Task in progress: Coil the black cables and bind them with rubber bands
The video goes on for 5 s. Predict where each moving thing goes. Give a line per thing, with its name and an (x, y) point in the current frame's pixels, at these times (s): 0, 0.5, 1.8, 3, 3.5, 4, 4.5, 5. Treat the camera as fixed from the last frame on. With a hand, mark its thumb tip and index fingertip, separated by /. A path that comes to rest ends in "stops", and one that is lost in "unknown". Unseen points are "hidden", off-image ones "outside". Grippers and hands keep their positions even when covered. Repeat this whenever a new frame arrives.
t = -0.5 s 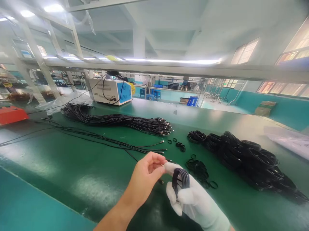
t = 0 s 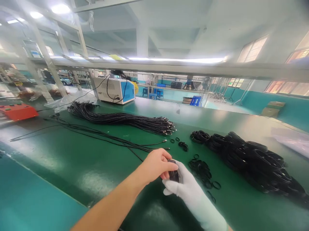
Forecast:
pile of coiled black cables: (246, 160) (246, 160) (246, 160) (246, 160) (246, 160) (245, 149) (232, 135) (225, 128)
left hand: (174, 165)/(171, 159) (173, 176)/(169, 180) (165, 172)/(171, 162) unknown
right hand: (168, 181)/(166, 164) (170, 186)/(164, 175) (167, 181)/(162, 171) (271, 140)/(273, 139) outside unknown

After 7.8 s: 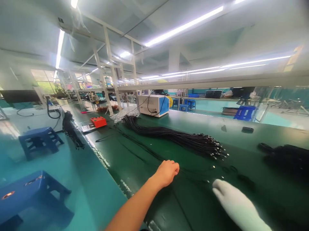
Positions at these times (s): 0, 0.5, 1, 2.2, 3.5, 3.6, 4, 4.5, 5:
black cable: (178, 170) (193, 183) (245, 230) outside outside outside outside outside outside
left hand: (175, 174)/(178, 176) (188, 180)/(195, 187) outside outside (220, 210)/(224, 221) (220, 225)/outside outside outside outside
right hand: (217, 185)/(215, 186) (301, 211)/(260, 207) outside (296, 214)/(273, 211) outside/(259, 217) outside/(265, 213) outside (275, 220)/(250, 201) outside

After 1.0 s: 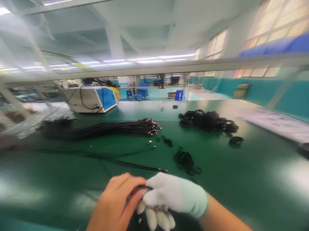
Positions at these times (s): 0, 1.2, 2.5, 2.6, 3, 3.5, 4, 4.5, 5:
black cable: (141, 189) (172, 178) (166, 184) (165, 180) (156, 202) (162, 178) (151, 218) (162, 177) (151, 198)
left hand: (145, 191)/(151, 189) (155, 189)/(154, 192) (141, 181)/(146, 187) (142, 192)/(145, 197) (152, 191)/(149, 191) (142, 197)/(146, 202) (145, 201)/(147, 201) (139, 192)/(144, 196) (149, 197)/(143, 199)
right hand: (148, 205)/(142, 220) (168, 159)/(160, 164) (165, 180)/(149, 174) (163, 172)/(153, 169) (157, 207)/(148, 208) (158, 170)/(151, 165) (149, 218)/(145, 219) (160, 167)/(153, 161) (145, 196)/(139, 191)

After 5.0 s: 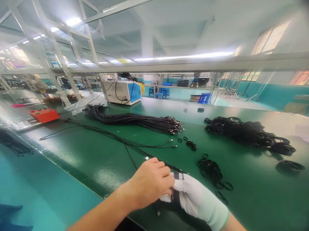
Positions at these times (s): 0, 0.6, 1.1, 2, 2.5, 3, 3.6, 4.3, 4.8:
black cable: (176, 189) (178, 202) (176, 191) (185, 205) (186, 200) (180, 190) (180, 187) (182, 185) (182, 183)
left hand: (173, 188)/(166, 187) (172, 186)/(169, 188) (171, 191)/(172, 185) (179, 195)/(193, 198) (175, 189)/(191, 194) (172, 183)/(184, 186) (177, 179)/(175, 179) (171, 175)/(171, 175) (177, 161)/(178, 164)
right hand: (171, 185)/(164, 179) (176, 194)/(162, 201) (174, 200)/(165, 212) (183, 216)/(170, 206) (196, 209)/(182, 179) (176, 220)/(164, 185) (175, 194)/(169, 192) (176, 183)/(171, 186) (180, 199)/(170, 182)

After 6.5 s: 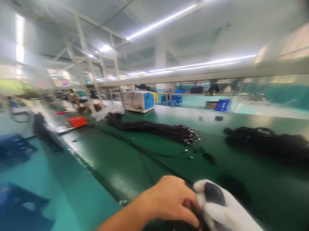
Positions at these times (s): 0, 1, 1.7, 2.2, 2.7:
black cable: (214, 194) (218, 201) (217, 195) (201, 188) (201, 194)
left hand: (198, 225)/(201, 217) (190, 202)/(194, 214) (202, 179)/(201, 175) (195, 182)/(207, 177) (187, 183)/(201, 183)
right hand: (202, 200)/(197, 186) (216, 224)/(204, 193) (217, 210)/(202, 181) (210, 193)/(193, 178) (199, 216)/(190, 187)

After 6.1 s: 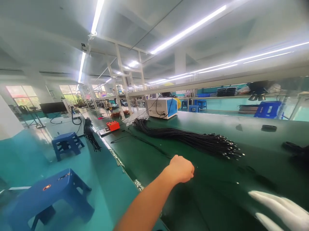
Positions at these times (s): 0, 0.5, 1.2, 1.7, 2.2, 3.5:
black cable: (193, 175) (202, 200) outside outside outside outside
left hand: (191, 172)/(189, 172) (199, 188)/(201, 194) (256, 206)/(267, 219) (229, 208)/(229, 214) outside (282, 228)/outside

